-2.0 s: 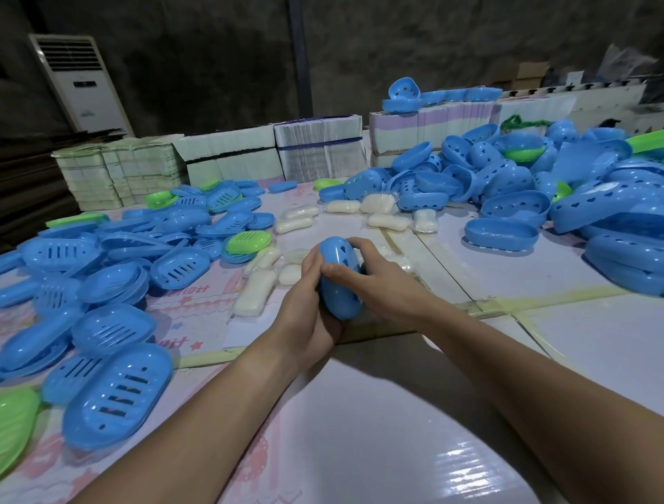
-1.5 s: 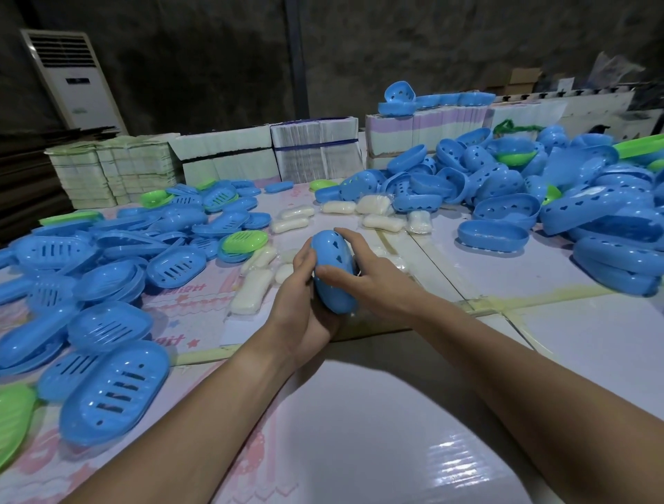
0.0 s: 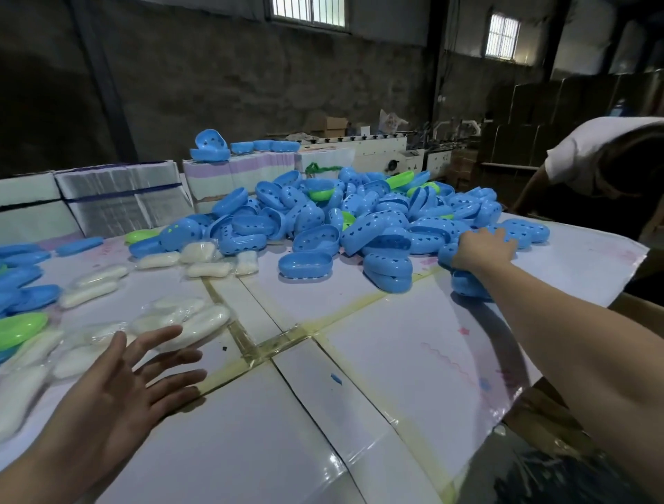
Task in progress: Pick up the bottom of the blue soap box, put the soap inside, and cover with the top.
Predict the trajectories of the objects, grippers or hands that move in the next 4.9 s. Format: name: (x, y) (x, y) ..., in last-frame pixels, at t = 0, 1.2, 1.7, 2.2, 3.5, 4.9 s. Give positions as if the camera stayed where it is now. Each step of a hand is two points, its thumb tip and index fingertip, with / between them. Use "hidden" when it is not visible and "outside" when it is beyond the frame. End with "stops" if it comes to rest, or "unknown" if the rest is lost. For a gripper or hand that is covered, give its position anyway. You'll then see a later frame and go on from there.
blue slotted soap box bottom: (29, 298) (29, 298) outside outside (46, 348) (77, 356)
wrapped white soap bar: (166, 317) (166, 317) (166, 317) (166, 317) (165, 322) (107, 335)
left hand: (124, 333)/(182, 329) (126, 337)/(144, 335) outside outside (33, 322)/(77, 316) (64, 333)/(67, 316)
right hand: (457, 260)/(468, 252) (157, 331)/(147, 330) (134, 361)/(119, 362) (142, 352)/(126, 355) (157, 339)/(162, 318) (124, 327)/(124, 325)

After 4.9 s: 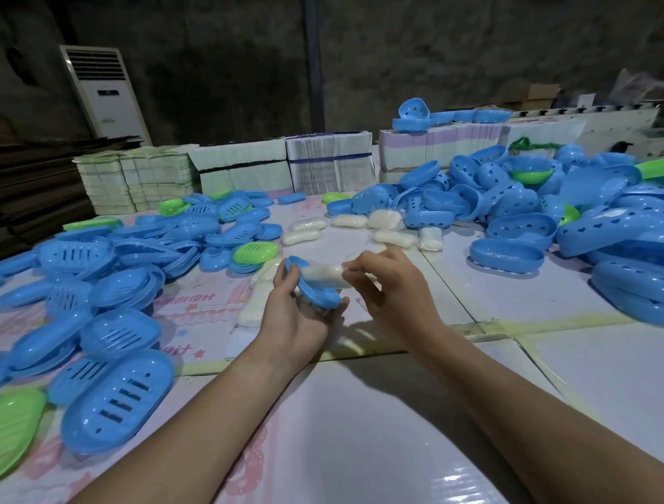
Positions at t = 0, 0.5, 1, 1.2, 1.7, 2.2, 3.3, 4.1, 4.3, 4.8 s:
blue slotted soap box bottom: (313, 285) (317, 286) (318, 286) (328, 284) (338, 293) (331, 290) (333, 286) (337, 285) (337, 282) (348, 288)
wrapped white soap bar: (325, 274) (319, 275) (317, 279) (326, 278) (334, 289) (328, 287) (329, 267) (334, 267) (335, 268) hidden
blue perforated soap box lid: (506, 256) (506, 256) (506, 256) (506, 256) (490, 257) (385, 265) (357, 281) (358, 284) (361, 281) (366, 286)
left hand: (303, 264)/(303, 252) (310, 261)/(324, 258) (304, 264)/(341, 267) (304, 261)/(345, 265) (297, 266)/(346, 278) (306, 266)/(341, 266) (324, 261)/(331, 244) (333, 264)/(329, 241) (336, 264)/(333, 240) (347, 269)/(341, 245)
right hand: (348, 272)/(346, 270) (339, 290)/(334, 282) (336, 298)/(325, 285) (408, 249)/(402, 230) (464, 272)/(455, 261) (400, 238)/(390, 221) (341, 290)/(357, 231) (347, 280)/(357, 235) (351, 277)/(361, 231) (357, 280)/(358, 236)

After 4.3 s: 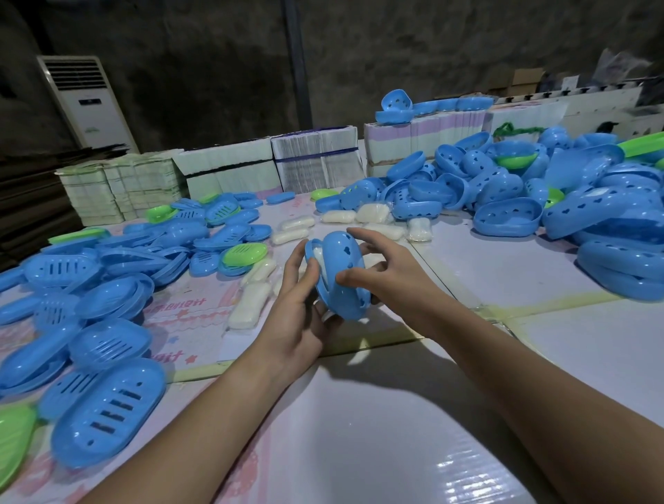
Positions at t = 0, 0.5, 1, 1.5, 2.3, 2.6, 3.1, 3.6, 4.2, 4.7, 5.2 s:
blue slotted soap box bottom: (320, 279) (329, 283) (331, 281) (329, 280) (332, 284) (332, 283) (328, 281) (326, 279) (340, 285) (340, 283) (339, 269)
blue perforated soap box lid: (345, 275) (350, 280) (353, 278) (354, 279) (358, 284) (358, 280) (350, 279) (349, 277) (350, 281) (349, 280) (344, 268)
left hand: (321, 261)/(318, 237) (332, 265)/(326, 241) (339, 269)/(329, 241) (345, 273)/(325, 243) (347, 279)/(325, 245) (344, 277)/(326, 243) (340, 272)/(322, 244) (338, 270)/(320, 247) (347, 276)/(329, 251) (349, 278)/(331, 243) (337, 268)/(324, 232)
right hand: (337, 273)/(345, 226) (343, 275)/(342, 231) (343, 274)/(341, 229) (351, 285)/(336, 239) (357, 291)/(340, 239) (357, 287)/(343, 241) (353, 281)/(341, 237) (355, 279)/(343, 235) (353, 283)/(341, 240) (358, 286)/(342, 242) (356, 273)/(344, 229)

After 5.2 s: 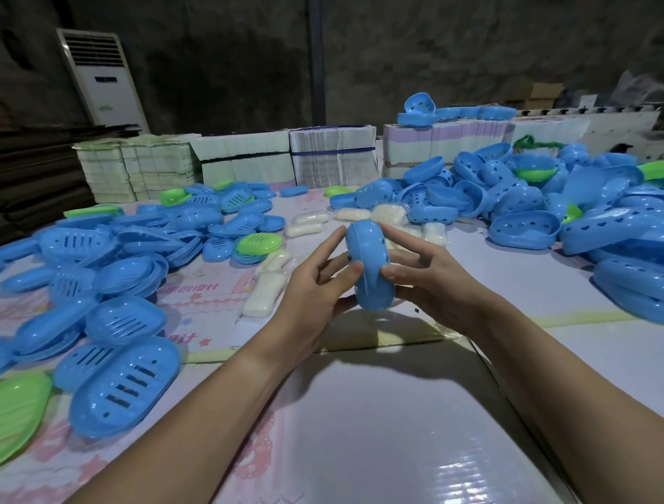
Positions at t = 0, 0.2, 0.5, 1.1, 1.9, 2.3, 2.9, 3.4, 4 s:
blue slotted soap box bottom: (362, 266) (365, 267) (355, 262) (348, 262) (342, 289) (343, 288) (342, 289) (342, 289) (330, 287)
blue perforated soap box lid: (377, 264) (379, 264) (376, 264) (373, 266) (357, 286) (359, 285) (356, 286) (354, 284) (342, 282)
left hand: (360, 264)/(349, 227) (363, 266)/(352, 227) (367, 267)/(356, 230) (360, 257)/(343, 236) (331, 248)/(342, 248) (325, 250)/(350, 257) (323, 249)/(346, 259) (321, 249)/(343, 259) (309, 249)/(347, 272)
right hand: (381, 271)/(368, 226) (385, 272)/(371, 226) (354, 291)/(367, 223) (349, 290)/(364, 240) (354, 286)/(344, 244) (356, 282)/(345, 242) (349, 291)/(342, 243) (344, 287)/(342, 244) (347, 304)/(335, 264)

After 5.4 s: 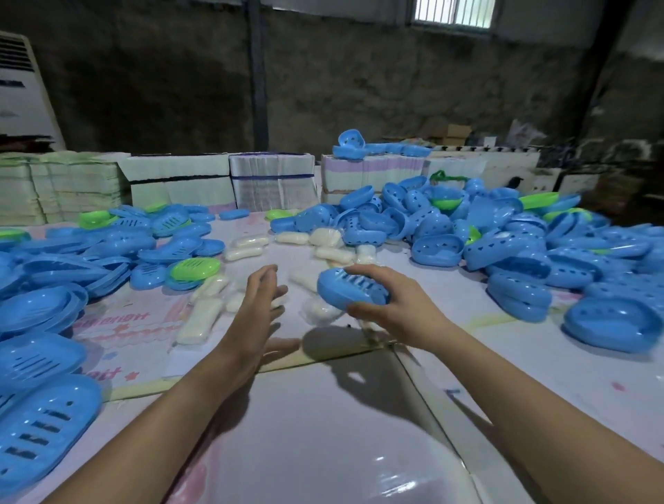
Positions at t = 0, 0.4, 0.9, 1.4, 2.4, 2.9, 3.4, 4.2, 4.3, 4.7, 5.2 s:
blue slotted soap box bottom: (353, 285) (588, 258) (596, 283) (598, 279) hidden hidden hidden hidden hidden hidden hidden
blue perforated soap box lid: (350, 296) (584, 267) (592, 289) (594, 286) hidden hidden hidden hidden hidden hidden hidden
blue slotted soap box bottom: (31, 310) (31, 310) (31, 310) (31, 310) (31, 310) (65, 306) (98, 302) (225, 304) (224, 305) (235, 314) (244, 315)
wrapped white soap bar: (323, 310) (323, 310) (323, 310) (323, 310) (323, 310) (323, 310) (323, 310) (323, 310) (323, 310) (324, 313) (337, 304)
left hand: (266, 266)/(280, 261) (285, 278)/(300, 281) (276, 285)/(301, 296) (282, 295)/(304, 296) (254, 291)/(261, 290) (123, 310)/(105, 296) (173, 321)/(178, 286) (227, 274)/(236, 280) (235, 288)/(238, 287) (228, 277)/(247, 285) (226, 282)/(266, 296)
right hand: (347, 308)/(342, 269) (584, 260)/(582, 247) (583, 291)/(576, 282) (598, 281)/(592, 264) (302, 304)/(289, 299) (276, 330)/(259, 322) (276, 330)/(261, 325) (318, 297)/(324, 270) (311, 303)/(330, 270) (311, 323)/(314, 304) (322, 322)/(324, 284)

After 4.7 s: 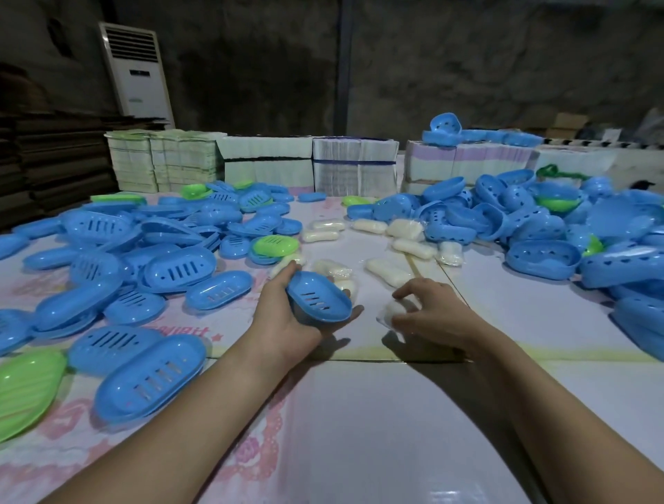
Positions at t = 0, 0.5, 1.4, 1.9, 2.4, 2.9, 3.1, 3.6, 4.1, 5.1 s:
blue slotted soap box bottom: (319, 297) (328, 300) (354, 313) (354, 307) (374, 311) (365, 307) (361, 306) (364, 313) (367, 312) (340, 296)
wrapped white soap bar: (400, 310) (416, 303) (350, 305) (343, 302) (353, 307) (347, 303) (344, 301) (346, 308) (351, 308) (331, 283)
blue perforated soap box lid: (543, 257) (543, 257) (543, 257) (543, 257) (543, 256) (504, 262) (482, 275) (475, 278) (420, 268) (353, 297)
blue perforated soap box lid: hidden hidden (551, 266) (551, 266) (541, 266) (504, 270) (482, 286) (474, 290) (491, 291) (491, 291)
left hand: (310, 258)/(328, 269) (308, 263)/(345, 283) (328, 270)/(370, 285) (320, 268)/(366, 286) (329, 270)/(384, 293) (324, 266)/(369, 287) (322, 265)/(365, 285) (329, 271)/(368, 293) (327, 271)/(368, 286) (322, 258)/(332, 255)
right hand: (387, 318)/(391, 299) (399, 320)/(404, 279) (342, 302)/(349, 275) (388, 262)/(398, 245) (538, 283)/(544, 262) (498, 270)/(499, 271) (489, 262)/(497, 250) (507, 271)/(504, 260) (447, 260)/(438, 236) (341, 305)/(359, 253)

